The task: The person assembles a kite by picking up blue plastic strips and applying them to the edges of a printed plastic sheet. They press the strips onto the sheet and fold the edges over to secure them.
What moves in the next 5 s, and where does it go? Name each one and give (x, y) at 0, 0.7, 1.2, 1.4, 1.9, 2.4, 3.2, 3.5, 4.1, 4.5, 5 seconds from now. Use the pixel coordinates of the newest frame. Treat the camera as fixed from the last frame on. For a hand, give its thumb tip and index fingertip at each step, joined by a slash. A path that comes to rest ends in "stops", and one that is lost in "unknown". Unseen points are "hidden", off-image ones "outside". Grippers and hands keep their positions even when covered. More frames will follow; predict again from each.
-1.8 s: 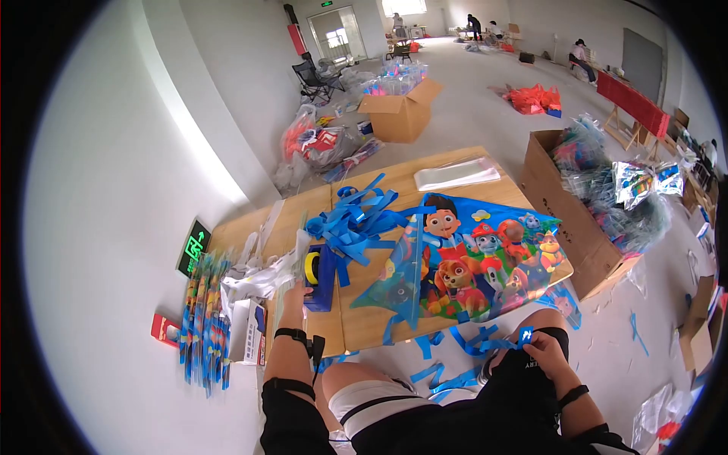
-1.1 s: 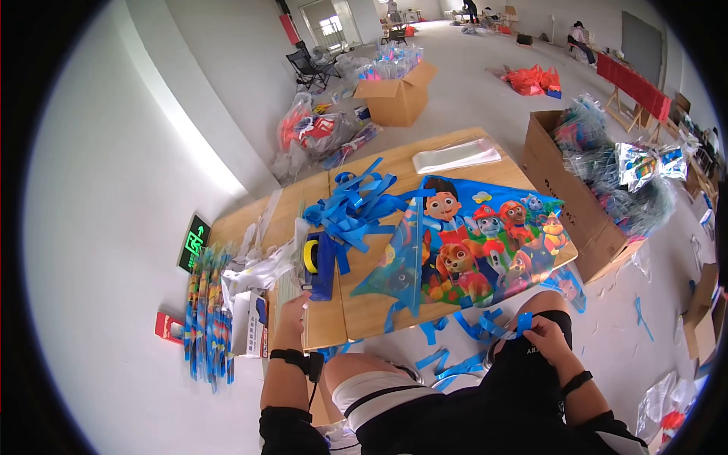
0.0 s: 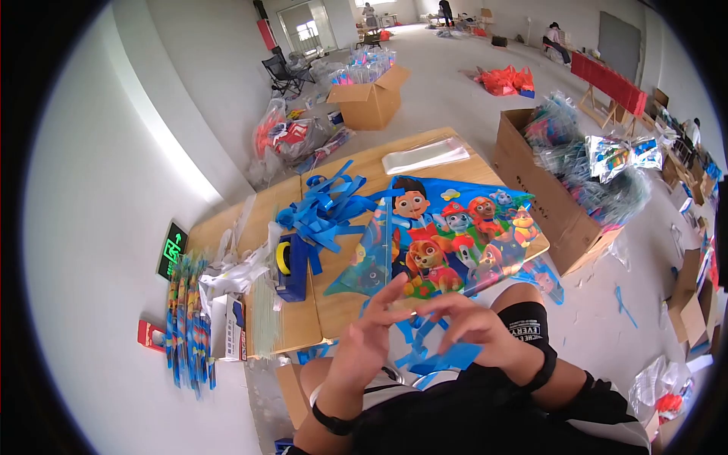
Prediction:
blue plastic strip: (457, 356) (445, 355) (448, 347) (448, 346) (441, 337) (442, 338) (442, 338) (442, 338) (442, 343) (460, 329) (464, 329)
piece of clear tape: (407, 307) (421, 327) (418, 323) (416, 322) (390, 322) (413, 325) (418, 322) (417, 321) (409, 313) (447, 318) (449, 314)
left hand: (353, 324)/(406, 314) (419, 328)/(421, 319) (423, 333)/(406, 305) (417, 335)/(411, 316) (397, 321)/(381, 291) (423, 337)/(412, 300) (400, 321)/(421, 322) (402, 320)/(421, 319) (420, 318)/(417, 306) (435, 314)/(446, 306) (441, 308)/(453, 306)
right hand: (442, 360)/(444, 349) (448, 367)/(446, 359) (450, 364)/(450, 356) (450, 362)/(454, 355) (447, 348)/(452, 342) (448, 342)/(453, 341) (449, 339)/(454, 341) (449, 342)/(454, 342) (452, 347)/(457, 347) (468, 332)/(472, 335) (471, 333)/(474, 336)

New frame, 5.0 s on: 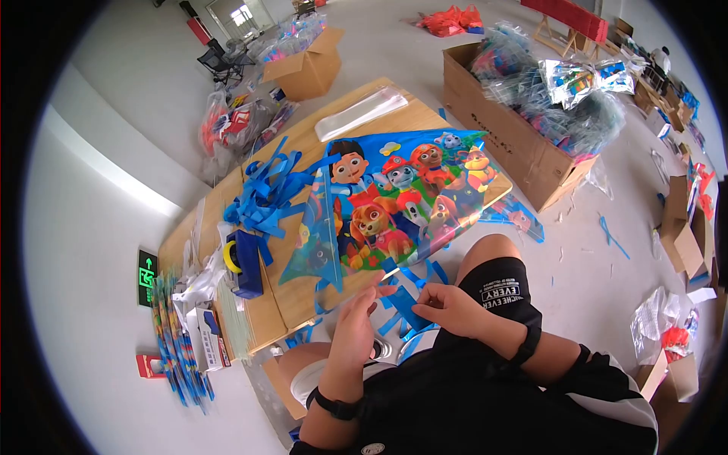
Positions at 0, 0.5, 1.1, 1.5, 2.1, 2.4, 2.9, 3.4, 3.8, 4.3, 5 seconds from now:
left hand: (369, 291)/(387, 285) (365, 300)/(389, 294) (361, 295)/(378, 281) (359, 295)/(375, 283) (361, 293)/(377, 280) (360, 292)/(374, 281) (360, 298)/(376, 285) (360, 294)/(377, 289) (353, 296)/(368, 282) (359, 297)/(378, 291) (359, 295)/(371, 280)

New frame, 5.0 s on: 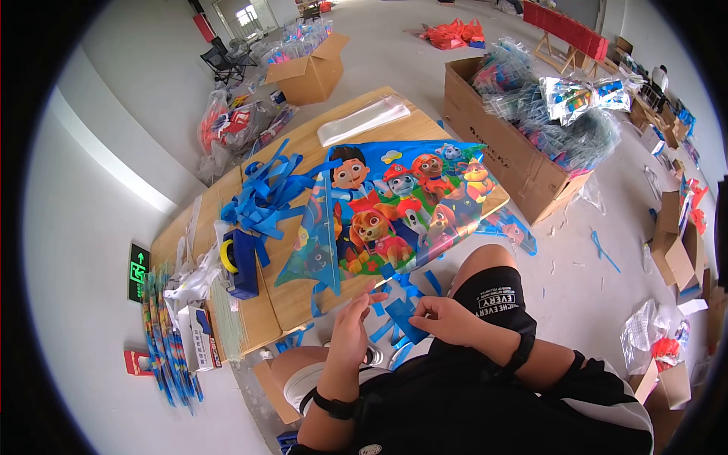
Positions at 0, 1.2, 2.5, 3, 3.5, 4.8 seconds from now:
blue plastic strip: (404, 320) (410, 279) (414, 272) stops
piece of clear tape: (378, 300) (401, 257) (407, 249) stops
left hand: (363, 296)/(374, 283) (404, 257)/(401, 255) (408, 248)/(404, 246) stops
right hand: (412, 323)/(418, 324) (415, 283)/(419, 287) (420, 275)/(425, 280) stops

